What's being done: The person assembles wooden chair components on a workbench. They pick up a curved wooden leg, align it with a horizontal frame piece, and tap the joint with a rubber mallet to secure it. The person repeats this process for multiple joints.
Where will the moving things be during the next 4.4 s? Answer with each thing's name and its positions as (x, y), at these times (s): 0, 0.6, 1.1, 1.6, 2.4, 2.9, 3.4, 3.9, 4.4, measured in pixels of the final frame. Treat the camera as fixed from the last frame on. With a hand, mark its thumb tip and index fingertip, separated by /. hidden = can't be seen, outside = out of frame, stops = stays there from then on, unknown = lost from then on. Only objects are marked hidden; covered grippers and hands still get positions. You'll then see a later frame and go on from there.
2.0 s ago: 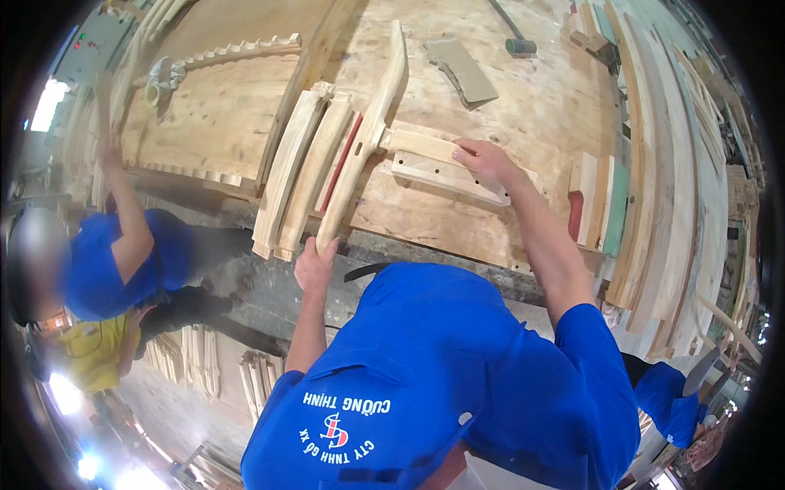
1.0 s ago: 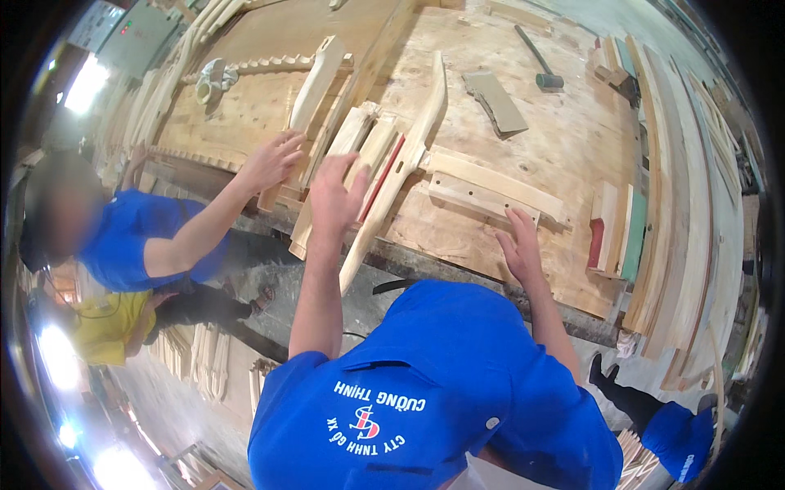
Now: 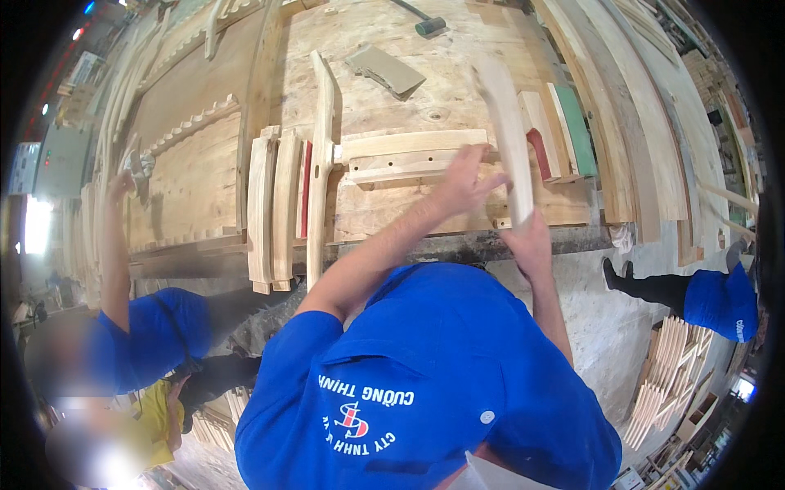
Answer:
short curved wooden front leg: (510, 141) (521, 188) (519, 191) (519, 187) (528, 190) (521, 186) (520, 187) (517, 186) (501, 184)
left hand: (504, 180)/(486, 143) (433, 177)/(429, 129) (434, 177)/(431, 131) (434, 177)/(430, 130) (434, 177)/(431, 131) (434, 177)/(430, 130) (433, 174)/(430, 132) (437, 178)/(428, 132) (433, 177)/(421, 131)
right hand: (505, 233)/(522, 210) (514, 261)/(527, 244) (519, 263)/(529, 247) (519, 263)/(529, 244) (535, 265)/(546, 244) (523, 264)/(534, 244) (521, 263)/(531, 246) (518, 264)/(530, 246) (512, 264)/(523, 246)

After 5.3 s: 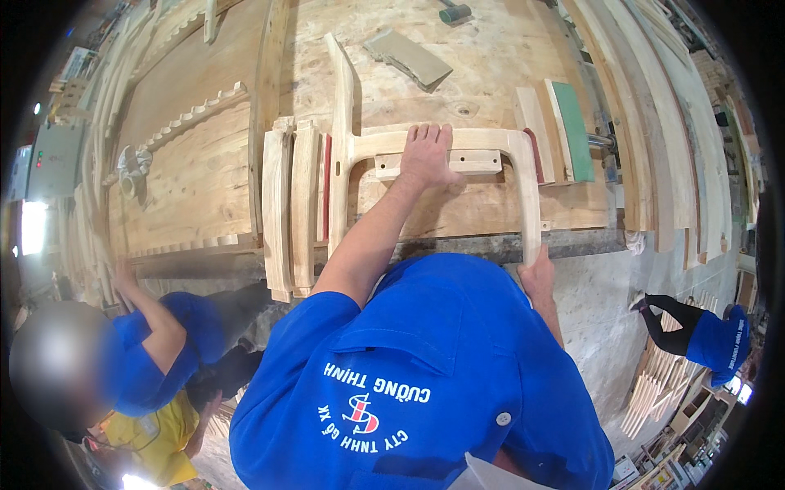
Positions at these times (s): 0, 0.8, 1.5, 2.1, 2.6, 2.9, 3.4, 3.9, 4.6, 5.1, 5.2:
long curved wooden back leg: (342, 149) (342, 149) (342, 149) (342, 149) (342, 149) (340, 152) (353, 146) (574, 70) (692, 143) (669, 112) (669, 112)
wooden cross rail with tenons: (429, 137) (431, 138) (433, 138) (433, 135) (438, 134) (437, 132) (446, 123) (634, 138) (693, 201) (694, 184) (694, 184)
short curved wooden front leg: (529, 194) (530, 193) (531, 197) (531, 192) (533, 191) (537, 189) (558, 182) (661, 262) (678, 286) (671, 264) (671, 264)
left hand: (459, 175)/(447, 125) (459, 175)/(448, 126) (459, 174)/(446, 125) (461, 176)/(448, 127) (462, 175)/(451, 126) (410, 205)/(397, 173) (370, 280)/(352, 276) (471, 188)/(459, 178) (614, 121)/(620, 102) (419, 165)/(408, 148) (319, 210)/(301, 202)
right hand: (523, 266)/(536, 250) (519, 265)/(538, 249) (519, 263)/(537, 248) (520, 263)/(536, 247) (522, 263)/(533, 246) (527, 262)/(538, 246) (551, 256)/(560, 240) (603, 301)/(612, 298) (648, 286)/(642, 286) (665, 270)/(664, 276) (675, 268)/(681, 279)

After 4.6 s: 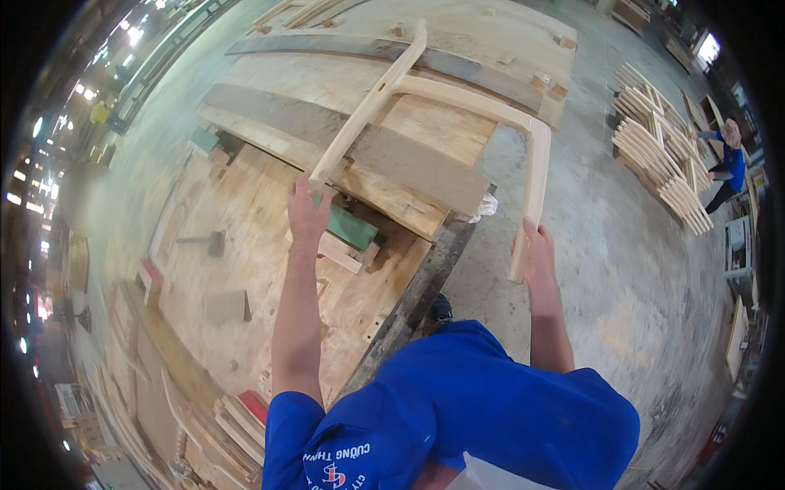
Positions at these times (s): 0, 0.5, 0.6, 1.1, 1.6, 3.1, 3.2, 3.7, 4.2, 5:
long curved wooden back leg: (383, 89) (356, 92) stops
wooden cross rail with tenons: (469, 100) (452, 86) stops
short curved wooden front leg: (535, 196) (503, 191) stops
long curved wooden back leg: (190, 435) (190, 435) (190, 435) (213, 459) (225, 415) (220, 447) (220, 447) (220, 447) (241, 408) (263, 386)
wooden cross rail with tenons: (245, 425) (245, 425) (245, 425) (245, 425) (245, 425) (269, 422) (267, 415) (297, 382) (274, 337) (279, 347)
left hand: (325, 193)/(310, 176) (271, 383)/(258, 381) (262, 441)/(253, 444) outside (316, 452)/(314, 455) (279, 412)/(264, 422) (277, 413)/(265, 416) (317, 374)/(313, 364) (305, 440)/(293, 438) (326, 441)/(331, 450)
right hand: (524, 222)/(523, 225) (528, 179)/(538, 178) (524, 174)/(544, 168) (401, 230)/(406, 212) (386, 278)/(385, 266) (400, 311)/(398, 306) (399, 312)/(398, 305) (333, 365)/(308, 352) (282, 322)/(282, 309) (284, 331)/(284, 327)

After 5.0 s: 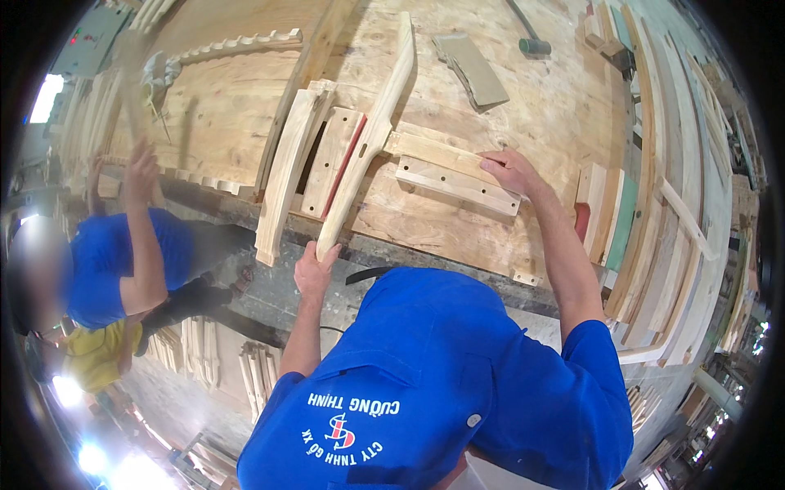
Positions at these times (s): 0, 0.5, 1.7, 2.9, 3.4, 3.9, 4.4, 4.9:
wooden cross rail with tenons: (456, 158) (460, 155) (496, 181) (476, 163) (471, 162) (473, 162) (471, 159) (467, 157)
short curved wooden front leg: (135, 110) (135, 110) (428, 75) (547, 261) (546, 261) (547, 262) (545, 261) (540, 260)
left hand: (338, 246)/(322, 252) (346, 247)/(328, 254) (464, 128)/(438, 106) (480, 201)/(492, 157) (480, 200)/(493, 160) (480, 201)/(491, 156) (480, 200)/(488, 156) (476, 201)/(484, 153)
right hand: (484, 165)/(480, 157) (483, 163)/(479, 156) (482, 226)/(517, 186) (508, 324)/(520, 314) (513, 326)/(523, 318) (512, 324)/(523, 315) (510, 323)/(522, 314) (502, 323)/(514, 313)

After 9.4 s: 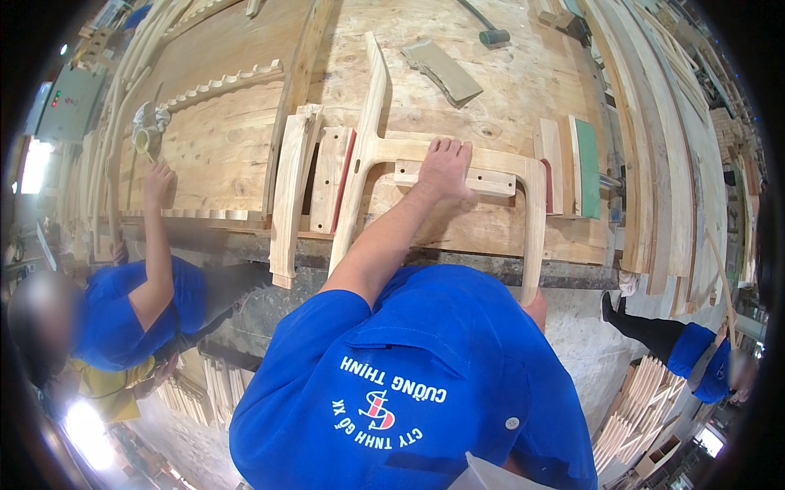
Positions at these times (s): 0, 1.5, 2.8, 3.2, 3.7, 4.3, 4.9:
long curved wooden back leg: (365, 148) (365, 149) (682, 178) (676, 164) stops
wooden cross rail with tenons: (450, 153) (457, 143) (694, 244) (688, 234) (691, 240) stops
short curved wooden front leg: (535, 229) (549, 219) (663, 323) (654, 310) (656, 317) stops
wooden cross rail with tenons: (290, 196) (290, 196) (290, 196) (290, 196) (290, 196) (292, 189) (341, 183)
left hand: (470, 192)/(466, 144) (359, 274)/(340, 274) (617, 167)/(627, 143) (496, 192)/(492, 185) (358, 211)/(357, 220) (303, 218)/(275, 204) (337, 209)/(328, 193)
right hand: (512, 301)/(525, 288) (530, 298)/(542, 283) (624, 323)/(622, 327) (646, 313)/(654, 323) (556, 252)/(567, 240) (546, 254)/(554, 246) (548, 239)/(557, 230)

